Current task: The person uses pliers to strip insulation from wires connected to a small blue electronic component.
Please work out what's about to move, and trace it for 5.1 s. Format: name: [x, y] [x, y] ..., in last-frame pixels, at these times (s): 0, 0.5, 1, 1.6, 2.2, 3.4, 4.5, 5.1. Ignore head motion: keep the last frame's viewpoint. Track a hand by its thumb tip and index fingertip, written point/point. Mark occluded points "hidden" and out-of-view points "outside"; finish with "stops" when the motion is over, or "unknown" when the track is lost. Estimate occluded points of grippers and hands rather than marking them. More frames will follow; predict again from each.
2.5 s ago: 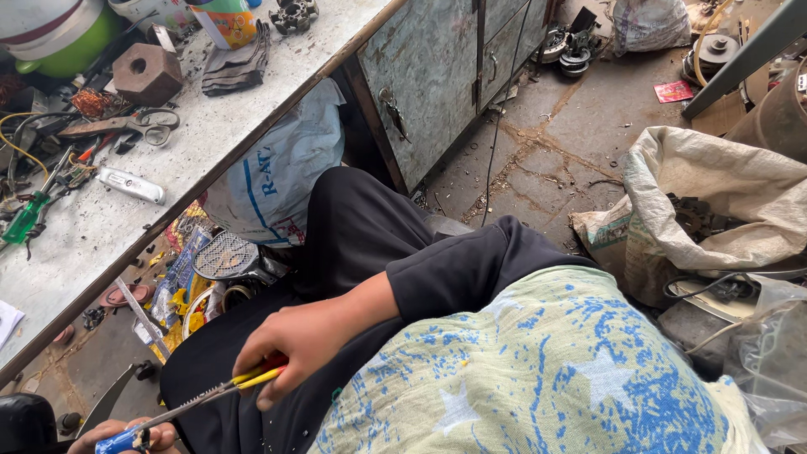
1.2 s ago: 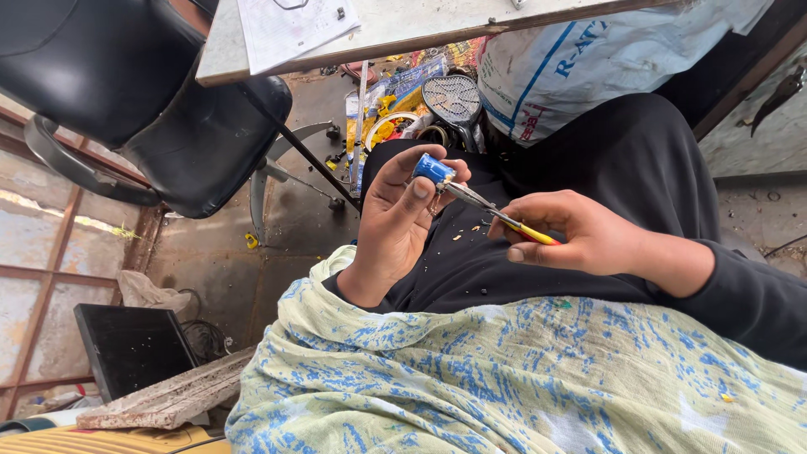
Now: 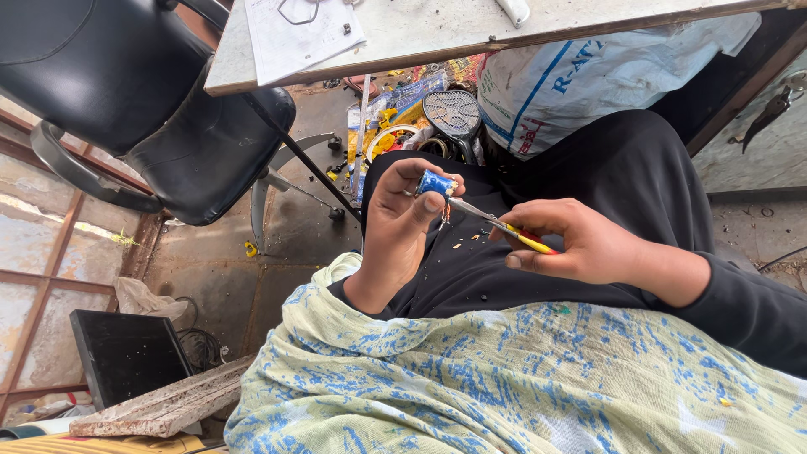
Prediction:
yellow and red handled pliers: [501, 226] [511, 230] [500, 228] [502, 213] [504, 203] [491, 205] [478, 240] [476, 250]
small blue cylindrical component: [436, 184] [434, 193] [451, 189] [441, 183] [418, 188] [439, 222] [427, 242] [422, 242]
left hand: [434, 197]/[434, 171] [441, 211]/[431, 182] [436, 196]/[454, 170] [426, 190]/[431, 163] [392, 183]/[425, 179] [440, 229]/[426, 215] [429, 257]/[416, 231] [424, 259]/[414, 227]
right hand: [514, 265]/[499, 238] [522, 260]/[512, 233] [516, 269]/[499, 267] [509, 253]/[508, 210] [519, 230]/[525, 173] [517, 192]/[508, 161] [504, 269]/[472, 218] [494, 290]/[458, 255]

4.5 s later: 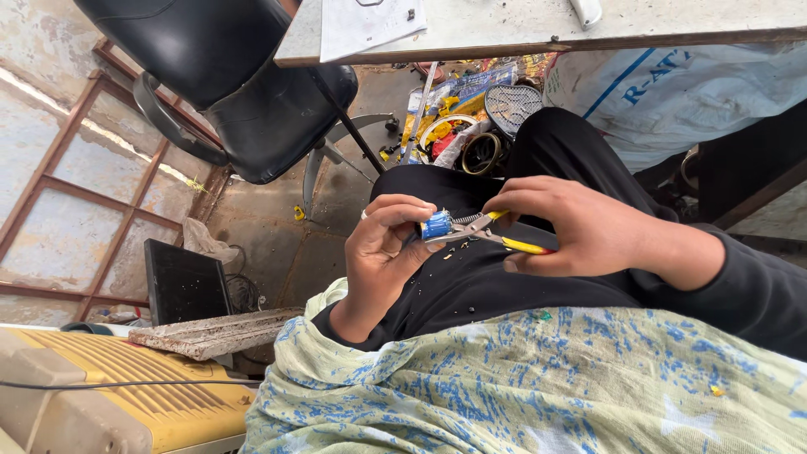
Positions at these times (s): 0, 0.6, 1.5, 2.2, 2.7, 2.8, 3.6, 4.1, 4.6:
yellow and red handled pliers: [489, 232] [487, 242] [476, 236] [482, 244] [467, 243] [457, 239] [476, 223] [491, 228] [497, 240]
small blue cylindrical component: [436, 226] [431, 224] [432, 219] [435, 222] [416, 221] [390, 213] [412, 199] [435, 208] [447, 212]
left hand: [436, 240]/[427, 213] [431, 241]/[426, 209] [433, 236]/[429, 200] [435, 238]/[430, 203] [414, 231]/[409, 201] [394, 221]/[389, 198] [415, 213]/[406, 180] [443, 224]/[434, 173] [446, 231]/[450, 199]
right hand: [511, 264]/[487, 209] [498, 283]/[469, 244] [490, 282]/[463, 246] [494, 287]/[459, 252] [479, 284]/[449, 254] [479, 284]/[443, 246] [496, 266]/[462, 241] [499, 270]/[480, 243] [498, 279]/[469, 243]

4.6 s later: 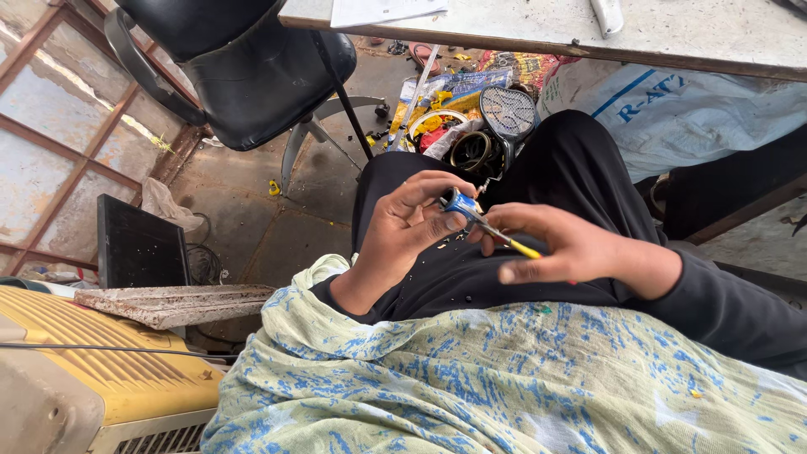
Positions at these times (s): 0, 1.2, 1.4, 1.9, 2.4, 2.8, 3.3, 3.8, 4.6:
small blue cylindrical component: [462, 204] [424, 192] [416, 185] [448, 195] [457, 204] [459, 200] [460, 203] [461, 206] [447, 194]
left hand: [459, 223]/[465, 191] [439, 198]/[423, 176] [417, 189]/[420, 170] [448, 212]/[414, 159] [454, 222]/[458, 187] [450, 215]/[459, 175] [455, 221]/[461, 183] [451, 220]/[457, 183] [433, 207]/[438, 170]
right hand: [502, 277]/[474, 239] [503, 266]/[478, 229] [514, 273]/[480, 255] [500, 273]/[475, 239] [499, 277]/[480, 244] [506, 280]/[466, 242] [493, 283]/[471, 238] [494, 282]/[466, 242] [493, 275]/[464, 240]

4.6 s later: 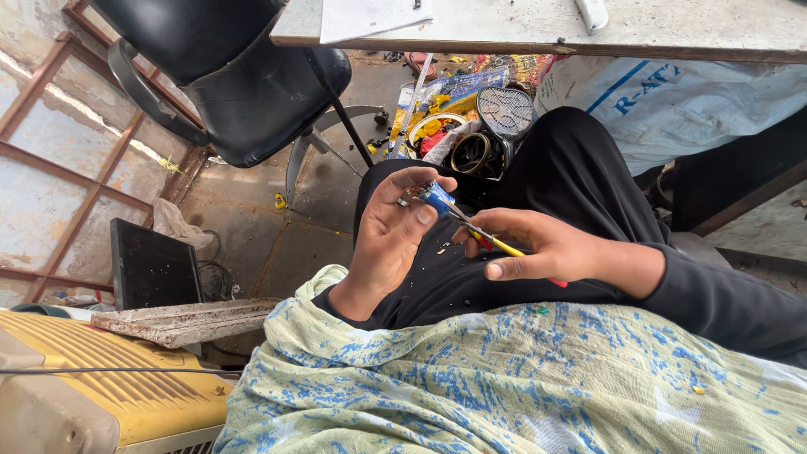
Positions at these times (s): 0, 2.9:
yellow and red handled pliers: [489, 237] outside
small blue cylindrical component: [438, 198] outside
left hand: [425, 212]/[428, 176] [500, 8]/outside

